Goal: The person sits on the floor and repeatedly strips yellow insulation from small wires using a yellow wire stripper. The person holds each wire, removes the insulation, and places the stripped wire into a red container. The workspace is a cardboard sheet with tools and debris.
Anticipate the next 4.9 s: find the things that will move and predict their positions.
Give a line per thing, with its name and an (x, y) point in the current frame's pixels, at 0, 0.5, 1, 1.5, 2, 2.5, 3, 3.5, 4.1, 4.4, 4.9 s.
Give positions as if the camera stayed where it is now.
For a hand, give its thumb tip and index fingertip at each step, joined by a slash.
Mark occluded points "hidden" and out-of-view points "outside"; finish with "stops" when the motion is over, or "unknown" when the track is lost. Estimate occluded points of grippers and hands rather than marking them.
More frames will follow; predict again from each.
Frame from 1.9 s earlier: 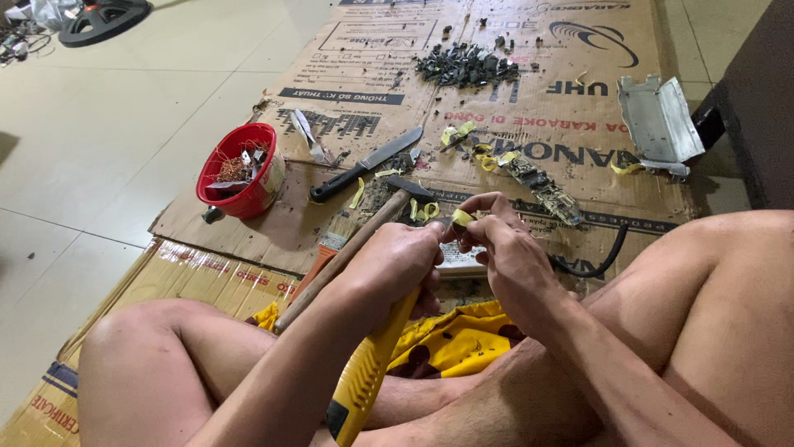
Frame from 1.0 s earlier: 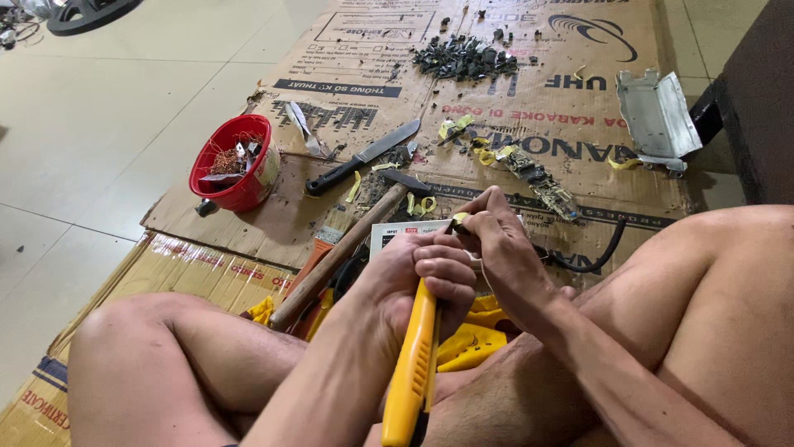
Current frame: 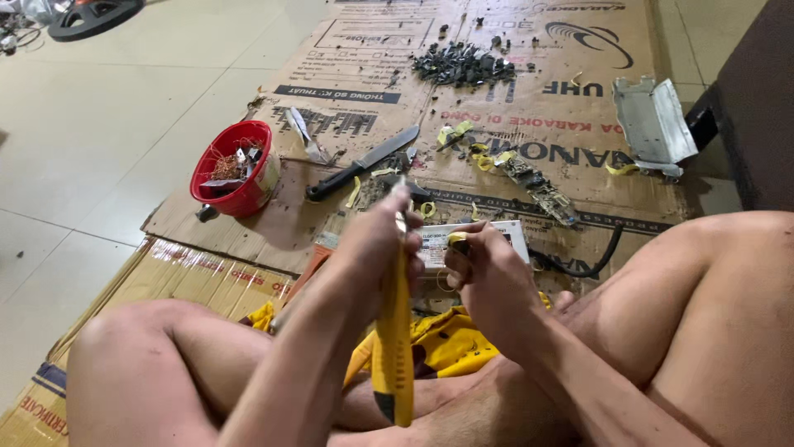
yellow utility knife: (395, 310) (382, 317) (397, 301) (415, 323) (383, 323) (404, 329) (395, 323) (382, 312) (425, 302) (414, 297) (403, 313)
small copper wire coil with yellow tape: (459, 245) (460, 248) (457, 259) (446, 250) (433, 254) (431, 263) (439, 251) (439, 246) (450, 233) (451, 233) (441, 253)
left hand: (400, 191)/(424, 224) (449, 240)/(448, 251) (440, 253)/(433, 270) (437, 236)/(439, 262) (438, 236)/(431, 272) (425, 246)/(426, 267) (440, 235)/(436, 262) (444, 250)/(443, 259) (442, 232)/(444, 247) (439, 219)/(443, 231) (431, 243)/(435, 250)
right hand: (481, 245)/(479, 241) (473, 248)/(445, 248) (457, 260)/(441, 261) (455, 243)/(440, 239) (423, 249)/(424, 256) (440, 242)/(435, 254) (442, 244)/(434, 260) (451, 244)/(440, 253) (462, 225)/(455, 235) (458, 223)/(450, 226) (449, 245)/(444, 263)

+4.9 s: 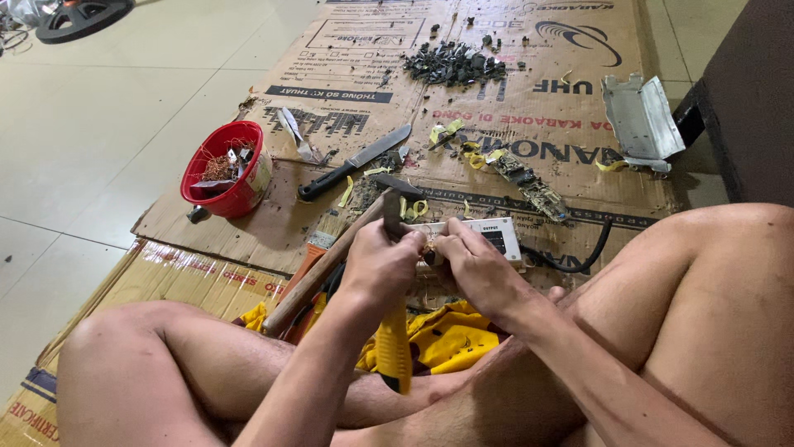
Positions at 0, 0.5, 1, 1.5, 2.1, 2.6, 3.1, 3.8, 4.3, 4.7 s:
yellow utility knife: (392, 310) (402, 302) (413, 309) (397, 303) (392, 312) (379, 315) (394, 330) (383, 315) (393, 317) (383, 308)
small copper wire coil with yellow tape: (429, 250) (444, 228) (446, 237) (436, 225) (437, 227) (434, 230) (450, 247) (440, 236) (442, 243) (439, 231)
left hand: (419, 240)/(423, 247) (421, 213)/(425, 222) (420, 226)/(428, 236) (410, 222)/(408, 230) (431, 243)/(439, 255) (430, 216)/(432, 248) (460, 236)/(449, 246) (436, 235)/(439, 258) (438, 247)/(441, 246) (455, 231)/(441, 230)
right hand: (436, 241)/(433, 259) (443, 230)/(434, 241) (458, 229)/(450, 220) (453, 236)/(430, 216) (444, 228)/(436, 234) (429, 242)/(426, 237) (435, 245)/(433, 255) (457, 239)/(452, 254) (465, 248)/(447, 240) (450, 219)/(444, 229)

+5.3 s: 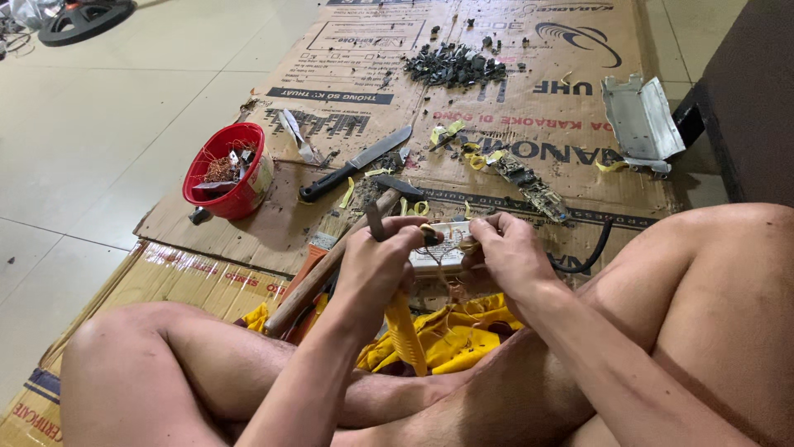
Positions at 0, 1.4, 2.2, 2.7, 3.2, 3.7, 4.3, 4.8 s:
yellow utility knife: (398, 308) (410, 306) (425, 296) (413, 304) (401, 306) (387, 308) hidden hidden
small copper wire coil with yellow tape: (431, 236) (407, 218) (417, 212) (427, 215) (424, 232) (438, 238) (464, 205) (462, 223)
curled strip of yellow tape: (471, 230) (615, 175) stops
left hand: (415, 236)/(427, 226) (392, 222)/(411, 210) (409, 216)/(414, 214) (424, 225)/(423, 218) (420, 226)/(430, 226) (460, 239)/(435, 233) (419, 217)/(420, 225) (452, 217)/(449, 234)
right hand: (471, 223)/(465, 233) (431, 212)/(421, 216) (469, 194)/(462, 209) (431, 230)/(424, 226) (415, 226)/(430, 251) (437, 222)/(431, 240) (471, 202)/(460, 204) (461, 211)/(450, 208)

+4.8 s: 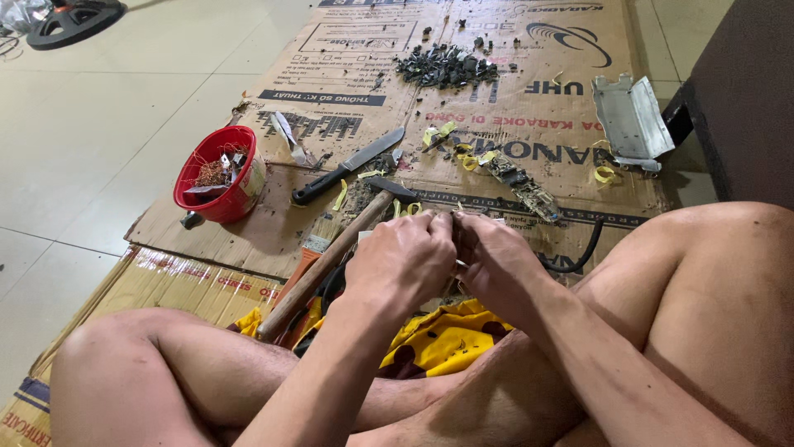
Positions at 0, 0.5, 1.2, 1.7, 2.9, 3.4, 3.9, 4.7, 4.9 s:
yellow utility knife: hidden (309, 316) (298, 328) (289, 337) hidden hidden hidden (418, 250) (418, 253)
small copper wire coil with yellow tape: (455, 223) (443, 219) (443, 218) (442, 222) (443, 223) (436, 227) (437, 223) (454, 231) (448, 229)
left hand: (445, 218)/(442, 235) (438, 229)/(440, 214) (442, 238)/(454, 214) (441, 239)/(451, 213) (442, 232)/(437, 221) (437, 237)/(429, 224) (434, 233)/(424, 219) (442, 235)/(442, 216) (443, 242)/(443, 218)
right hand: (454, 211)/(443, 209) (440, 226)/(426, 208) (447, 227)/(438, 206) (445, 230)/(438, 210) (447, 229)/(434, 215) (441, 236)/(428, 220) (441, 235)/(430, 226) (446, 227)/(435, 234) (441, 226)/(433, 232)

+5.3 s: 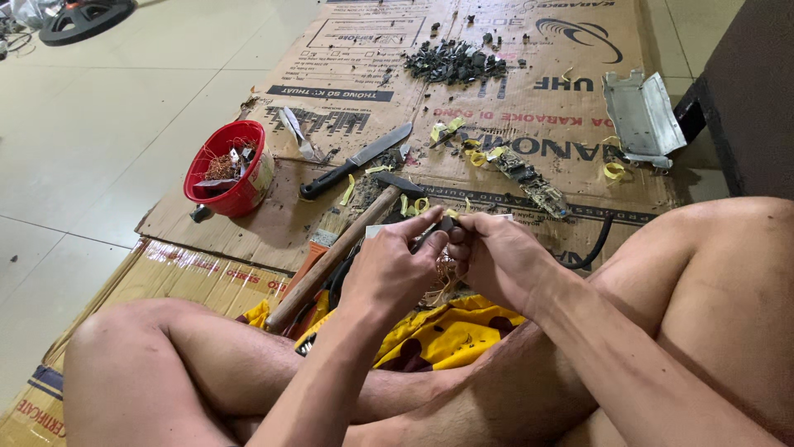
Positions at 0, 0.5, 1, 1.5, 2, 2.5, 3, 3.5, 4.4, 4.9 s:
yellow utility knife: (316, 329) (313, 322) (304, 319) (299, 324) (327, 309) (349, 297) hidden hidden hidden hidden
small copper wire coil with yellow tape: (450, 221) (451, 223) (451, 217) (449, 221) (444, 220) (421, 257) (436, 225) (436, 226) (436, 224) (444, 222)
left hand: (441, 236)/(443, 208) (441, 238)/(449, 214) (435, 228)/(442, 209) (441, 239)/(444, 214) (444, 233)/(448, 215) (370, 164)/(363, 158) (426, 225)/(439, 224) (423, 227)/(434, 228) (434, 227)/(436, 212) (439, 236)/(443, 258)
right hand: (460, 222)/(451, 221) (455, 225)/(453, 227) (461, 216)/(454, 223) (456, 221)/(460, 229) (450, 227)/(445, 232) (433, 253)/(419, 265) (435, 232)/(421, 218) (434, 236)/(420, 221) (437, 222)/(425, 215) (451, 215)/(436, 211)

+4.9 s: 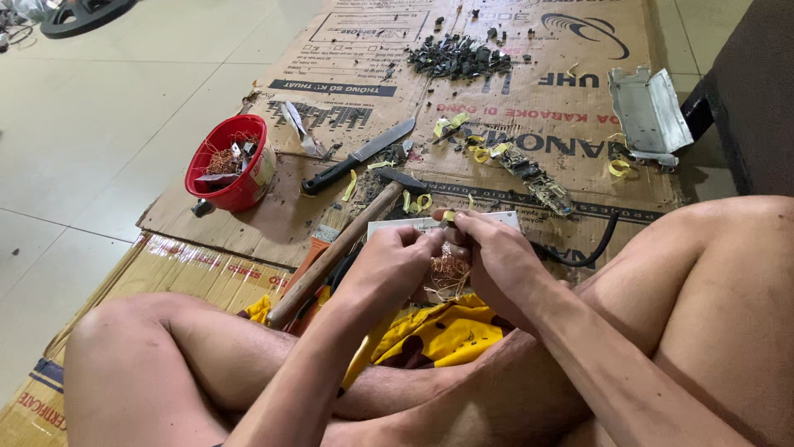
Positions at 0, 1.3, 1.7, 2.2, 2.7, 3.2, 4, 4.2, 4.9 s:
yellow utility knife: hidden hidden hidden hidden (341, 317) (356, 308) hidden hidden hidden
small copper wire coil with yellow tape: (447, 219) (450, 233) (449, 233) (449, 237) (446, 237) (451, 235) (455, 228) stops
left hand: (442, 233)/(446, 255) (435, 233)/(430, 258) (436, 233)/(431, 259) (434, 245)/(428, 261) (435, 254)/(424, 263) (429, 259)/(429, 265) (441, 253)/(437, 262) (445, 250)/(436, 258) (450, 262)/(440, 267)
right hand: (454, 212)/(439, 207) (457, 233)/(450, 226) (457, 233)/(451, 225) (458, 239)/(451, 232) (456, 244)/(449, 230) (458, 242)/(449, 226) (456, 243)/(451, 234) stops

